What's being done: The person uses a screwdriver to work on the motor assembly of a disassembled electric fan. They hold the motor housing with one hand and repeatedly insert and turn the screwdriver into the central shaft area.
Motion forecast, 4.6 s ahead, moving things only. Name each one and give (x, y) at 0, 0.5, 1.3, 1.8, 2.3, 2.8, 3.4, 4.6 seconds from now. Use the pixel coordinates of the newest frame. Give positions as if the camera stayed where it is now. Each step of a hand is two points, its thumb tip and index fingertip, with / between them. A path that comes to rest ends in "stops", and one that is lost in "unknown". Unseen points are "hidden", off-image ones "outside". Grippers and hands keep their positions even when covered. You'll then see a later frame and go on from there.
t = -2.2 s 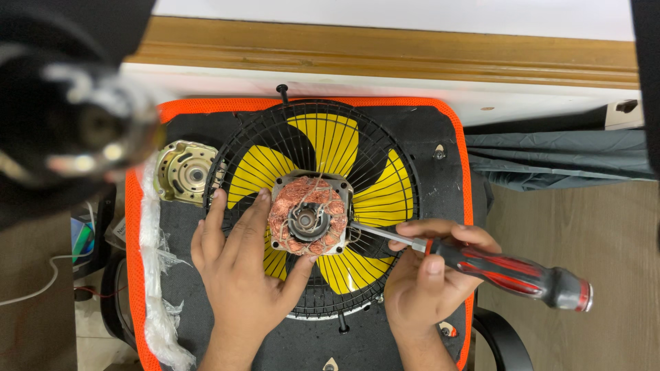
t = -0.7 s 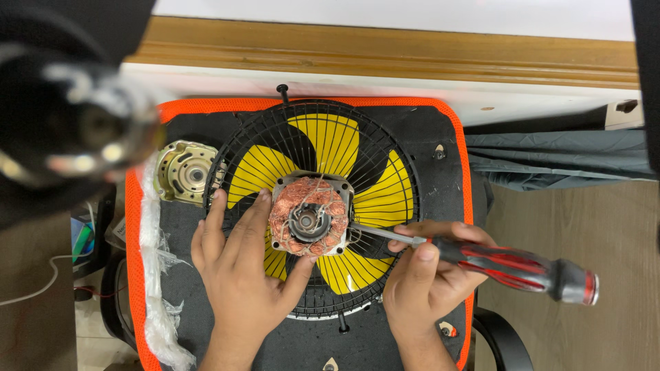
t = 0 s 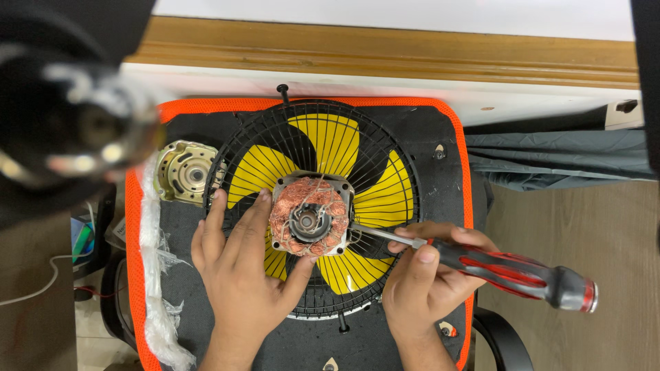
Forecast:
right hand: (427, 250)/(460, 231) (427, 247)/(465, 229) (427, 246)/(454, 241) (433, 261)/(464, 232) (429, 243)/(463, 232) (426, 248)/(461, 232) (424, 247)/(462, 232) (437, 254)/(478, 215)

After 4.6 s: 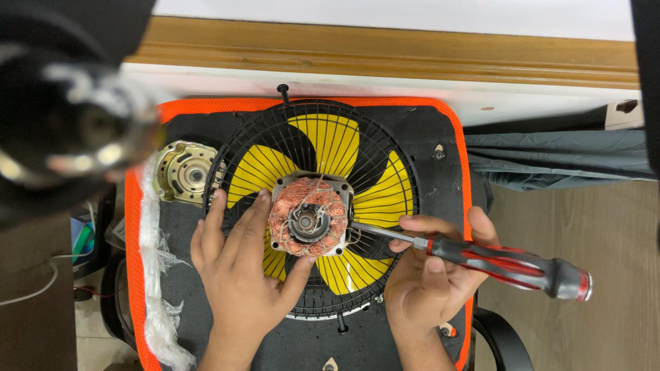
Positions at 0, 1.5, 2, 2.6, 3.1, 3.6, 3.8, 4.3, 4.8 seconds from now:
right hand: (437, 254)/(477, 215) (431, 247)/(461, 227) (437, 259)/(461, 229) (437, 259)/(462, 228) (434, 252)/(458, 231) (429, 247)/(460, 231) (441, 260)/(461, 227) (431, 248)/(466, 227) (425, 249)/(477, 224)

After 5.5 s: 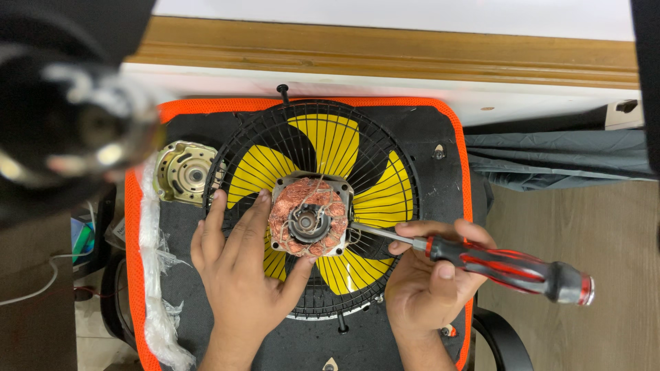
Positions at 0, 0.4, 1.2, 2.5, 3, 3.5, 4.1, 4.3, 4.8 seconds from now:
red and black screwdriver: (474, 259) (471, 266) (461, 264) (471, 259) (468, 265) (471, 263) (470, 261) (472, 258) (466, 270)
right hand: (446, 262)/(462, 226) (440, 259)/(452, 237) (420, 250)/(446, 240) (413, 238)/(444, 224) (424, 262)/(447, 228) (416, 240)/(446, 228) (418, 255)/(446, 229) (415, 248)/(447, 229) (421, 261)/(441, 231)

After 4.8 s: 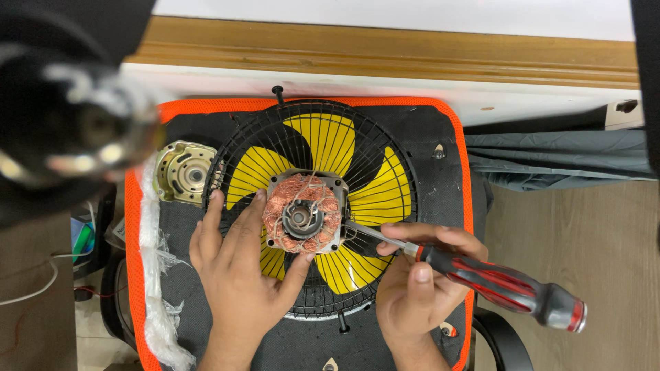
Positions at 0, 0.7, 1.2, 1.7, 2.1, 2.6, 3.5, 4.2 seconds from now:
right hand: (422, 262)/(442, 231) (421, 251)/(444, 234) (421, 254)/(451, 232) (422, 250)/(445, 235) (423, 264)/(456, 221) (422, 250)/(442, 235) (431, 274)/(448, 234) (423, 252)/(444, 235)

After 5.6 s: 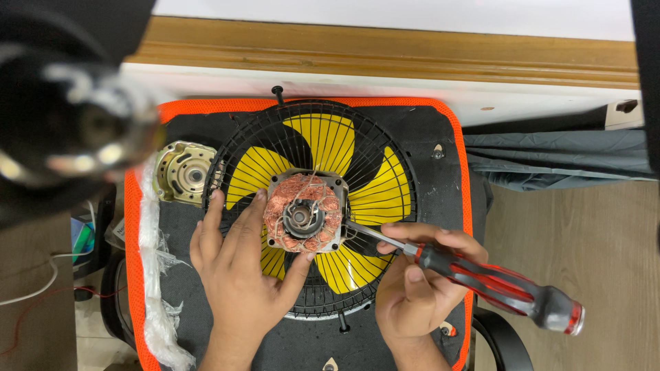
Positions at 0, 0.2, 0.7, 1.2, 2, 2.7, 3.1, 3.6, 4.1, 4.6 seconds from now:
right hand: (412, 261)/(445, 235) (409, 258)/(451, 226) (414, 250)/(450, 231) (409, 243)/(443, 233) (431, 252)/(453, 231) (434, 259)/(466, 233) (428, 257)/(459, 235) (437, 271)/(454, 234) (421, 243)/(441, 240) (451, 262)/(455, 238)

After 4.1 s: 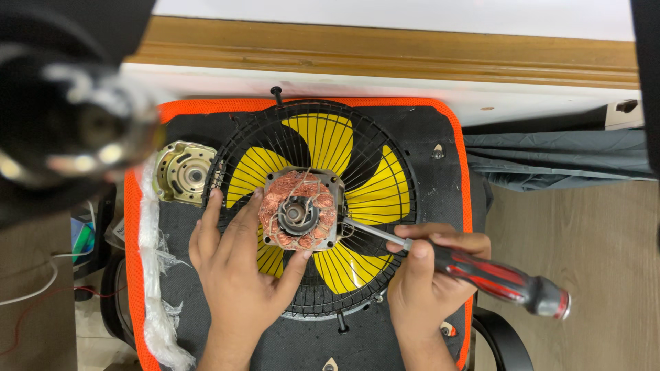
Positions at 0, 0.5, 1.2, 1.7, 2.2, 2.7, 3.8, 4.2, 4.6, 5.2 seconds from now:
red and black screwdriver: (458, 264) (461, 260) (449, 274) (445, 274) (435, 269) (439, 253) (440, 251) (442, 241) (443, 251) (443, 245)
left hand: (304, 249)/(257, 198) (306, 248)/(258, 198) (305, 248)/(257, 198) (304, 248)/(256, 199) (304, 247)/(255, 198) (286, 255)/(242, 204) (227, 222)/(213, 197) stops
right hand: (420, 243)/(440, 240) (449, 261)/(454, 238) (423, 275)/(438, 247) (418, 271)/(434, 256) (435, 280)/(433, 248) (464, 273)/(450, 247) (457, 271)/(453, 233) (468, 260)/(448, 234) (470, 272)/(445, 245) (473, 264)/(450, 238)

